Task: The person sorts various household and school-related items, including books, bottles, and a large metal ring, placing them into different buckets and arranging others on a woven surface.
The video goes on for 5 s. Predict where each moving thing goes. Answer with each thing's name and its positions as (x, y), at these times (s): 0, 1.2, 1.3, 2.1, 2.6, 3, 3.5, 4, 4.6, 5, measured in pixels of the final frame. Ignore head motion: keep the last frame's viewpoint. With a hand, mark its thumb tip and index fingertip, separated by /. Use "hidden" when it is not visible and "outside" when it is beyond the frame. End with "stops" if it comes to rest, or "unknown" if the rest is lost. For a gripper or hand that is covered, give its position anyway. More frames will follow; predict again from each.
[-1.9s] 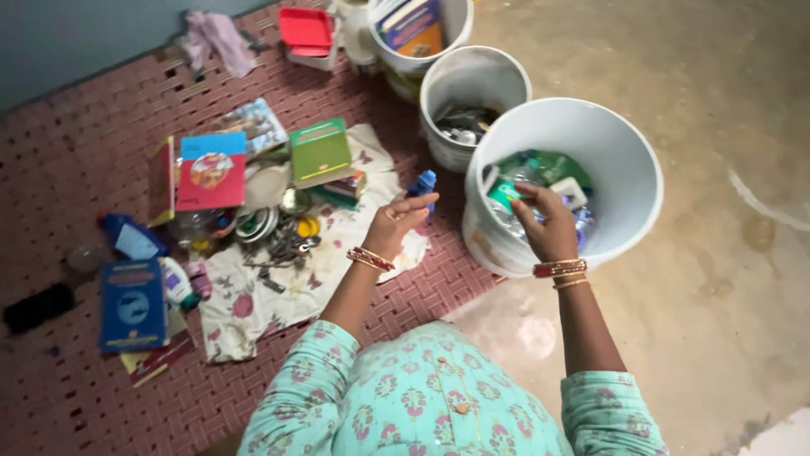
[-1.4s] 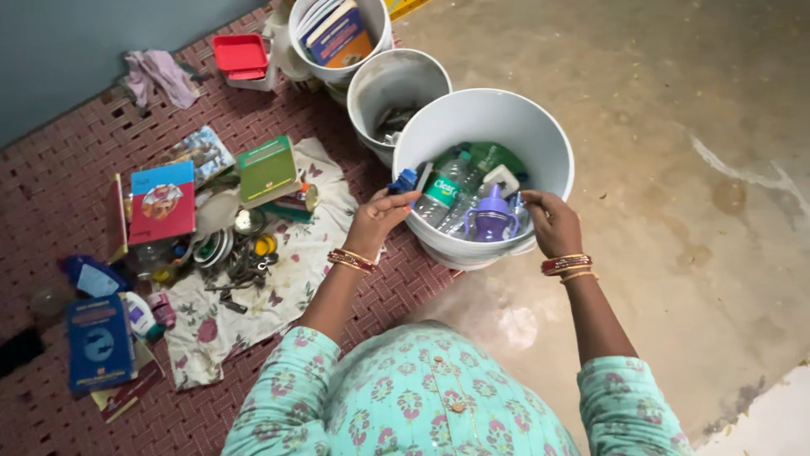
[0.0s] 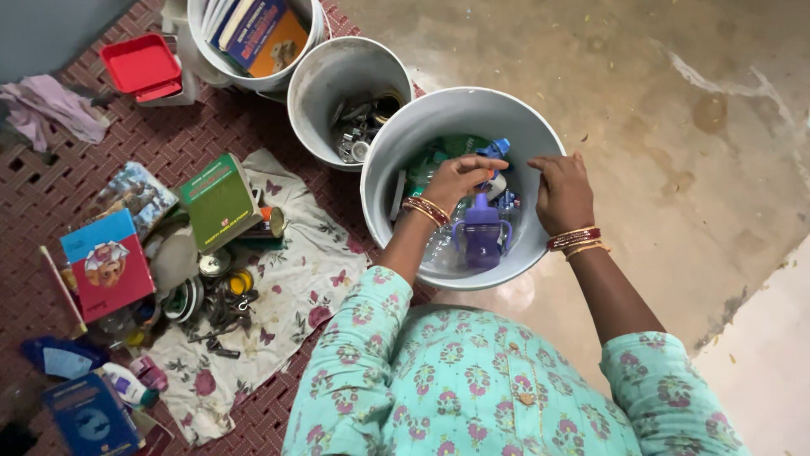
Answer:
small blue plastic bottle: (494, 151) (468, 167) (467, 167) (467, 167) (441, 169) stops
large white plastic bucket: (462, 187) (470, 189) (470, 188) (466, 185) (466, 185) (465, 180) (458, 166) (439, 159) (411, 192) (411, 192)
left hand: (489, 174)/(501, 165) (464, 189)/(475, 178) (464, 189)/(474, 177) (452, 182)/(469, 154) (447, 181)/(457, 170) (448, 143)/(454, 128) (384, 159)/(384, 140) (293, 228)/(283, 213) (110, 321)/(90, 309) (5, 373)/outside
right hand: (544, 177)/(530, 164) (511, 181)/(513, 161) (513, 179)/(515, 162) (522, 170)/(523, 161) (524, 168)/(526, 163) (529, 166)/(528, 162) (507, 156)/(506, 150) (471, 165)/(472, 163) (291, 165)/(284, 145) (82, 290)/(67, 275)

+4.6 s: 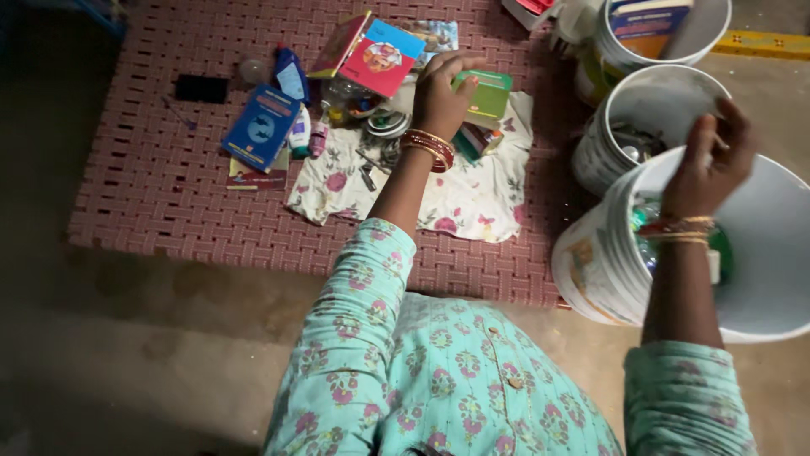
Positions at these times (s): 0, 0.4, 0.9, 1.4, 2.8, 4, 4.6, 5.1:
round translucent plastic lid: (415, 106) (415, 106) (415, 106) (415, 106) (415, 106) (409, 99) (408, 112) (437, 136)
left hand: (474, 80)/(480, 61) (393, 41)/(396, 24) (348, 51)/(353, 39) (353, 79)/(355, 71) (380, 134)/(382, 129) (378, 148)/(380, 145) (386, 129)/(391, 129) (423, 124)/(428, 84)
right hand: (706, 121)/(719, 106) (522, 45)/(528, 30) (424, 38)/(433, 26) (418, 55)/(424, 50) (427, 129)/(429, 127) (403, 121)/(408, 119) (423, 122)/(428, 121) (459, 137)/(460, 124)

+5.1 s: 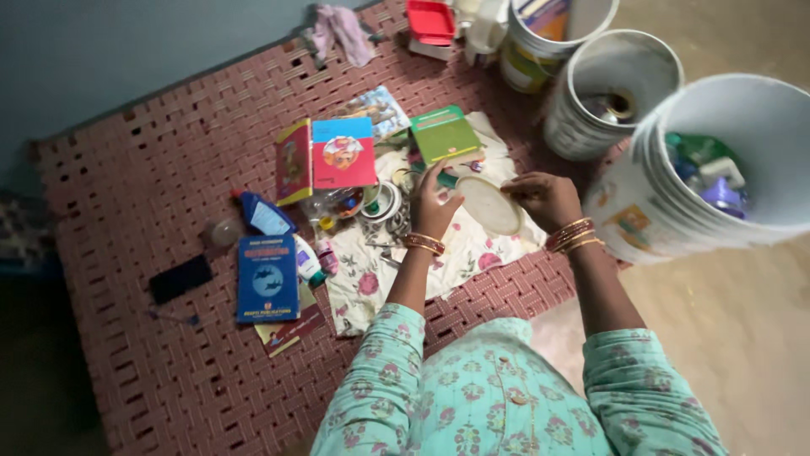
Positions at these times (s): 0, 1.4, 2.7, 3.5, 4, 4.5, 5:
round translucent plastic lid: (489, 205) (742, 252) (800, 156) (784, 157) (768, 152) (684, 175) hidden
left hand: (460, 199)/(446, 162) (747, 226)/(740, 212) (786, 137)/(780, 132) (770, 150)/(765, 142) (761, 156)/(759, 146) (722, 136)/(715, 137) (722, 152)/(713, 142)
right hand: (511, 197)/(506, 184) outside outside outside (768, 160)/(772, 146) (703, 169)/(694, 158) (685, 170)/(681, 158)

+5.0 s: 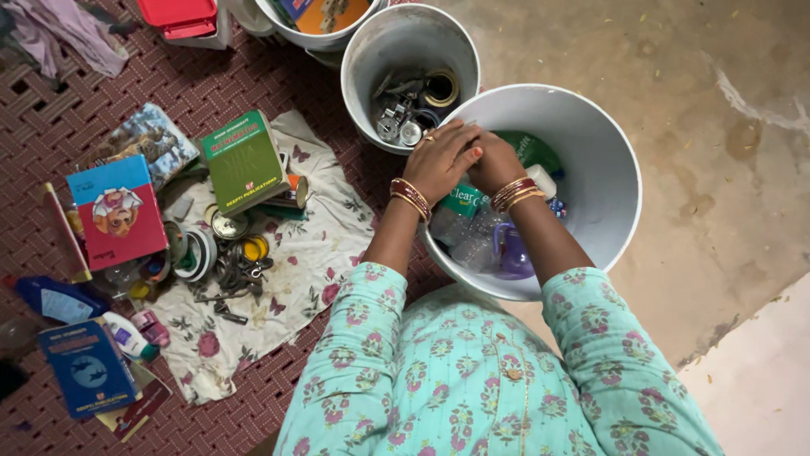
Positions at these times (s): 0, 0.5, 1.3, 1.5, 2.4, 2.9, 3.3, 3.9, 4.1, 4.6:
left hand: (477, 151)/(476, 130) (477, 153)/(475, 136) (458, 156)/(473, 136) (458, 158)/(474, 137) (454, 157)/(470, 138) (452, 198)/(454, 174) (447, 220)/(440, 191) (372, 260)/(345, 233) (332, 274)/(304, 250) (191, 319)/(162, 309)
right hand: (466, 159)/(460, 144) (466, 174)/(463, 155) (455, 174)/(459, 155) (460, 171)/(460, 154) (506, 173)/(505, 141) (532, 192)/(535, 164) (523, 220)/(524, 195) (456, 234)/(454, 217) (412, 237)/(408, 222) (251, 247)/(244, 234)

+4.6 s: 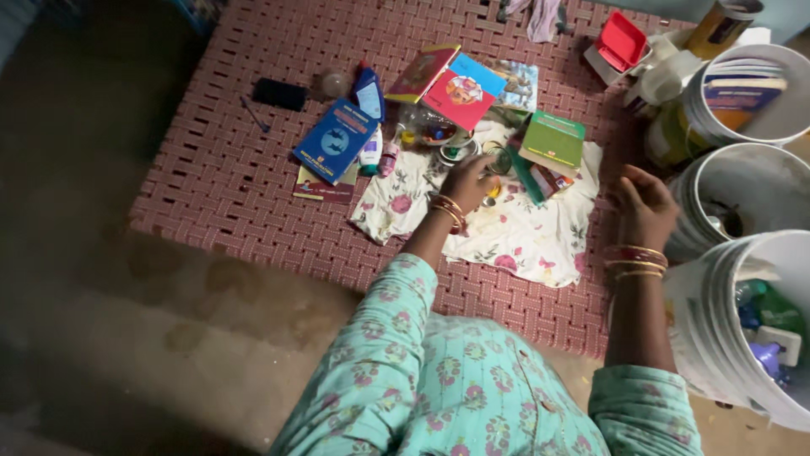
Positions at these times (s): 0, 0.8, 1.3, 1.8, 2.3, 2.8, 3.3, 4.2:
curved metal hook rod: hidden hidden (444, 176) (444, 176) (444, 176) (444, 176) (444, 177) (453, 150)
left hand: (498, 178)/(493, 156) (437, 162)/(431, 148) (443, 182)/(437, 172) (436, 196)/(433, 183) (427, 207)/(424, 196) (422, 216)/(419, 205) (420, 217)/(417, 206) (444, 180)/(442, 168)
right hand: (623, 179)/(627, 170) (509, 145)/(510, 139) (510, 164)/(510, 160) (498, 194)/(499, 191) (456, 219)/(460, 216) (446, 236)/(453, 216) (441, 233)/(447, 223) (482, 186)/(478, 178)

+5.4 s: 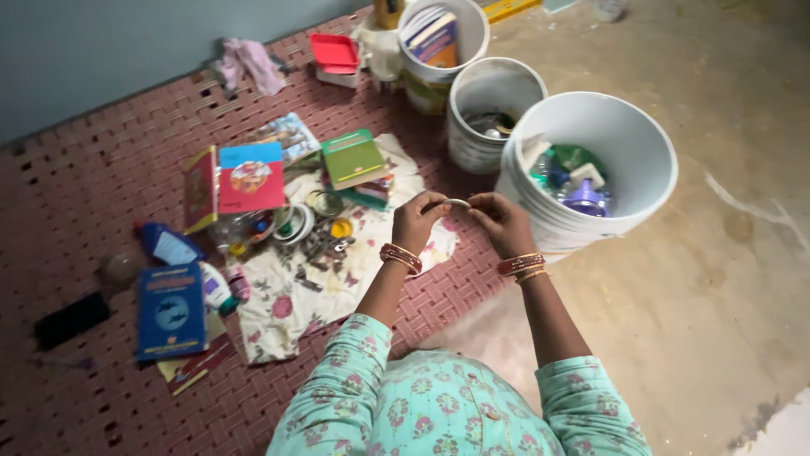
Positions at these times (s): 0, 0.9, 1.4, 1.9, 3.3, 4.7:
curved metal hook rod: (457, 203) (631, 171) (696, 115) (718, 81) (716, 63) (649, 44)
left hand: (446, 208)/(445, 204) (602, 175)/(601, 173) (663, 119)/(661, 122) (684, 87)/(683, 86) (674, 65)/(666, 64) (622, 43)/(612, 42)
right hand: (471, 214)/(473, 202) (649, 206)/(648, 190) (720, 155)/(717, 135) (744, 118)/(735, 99) (758, 63)/(741, 39) (658, 25)/(653, 17)

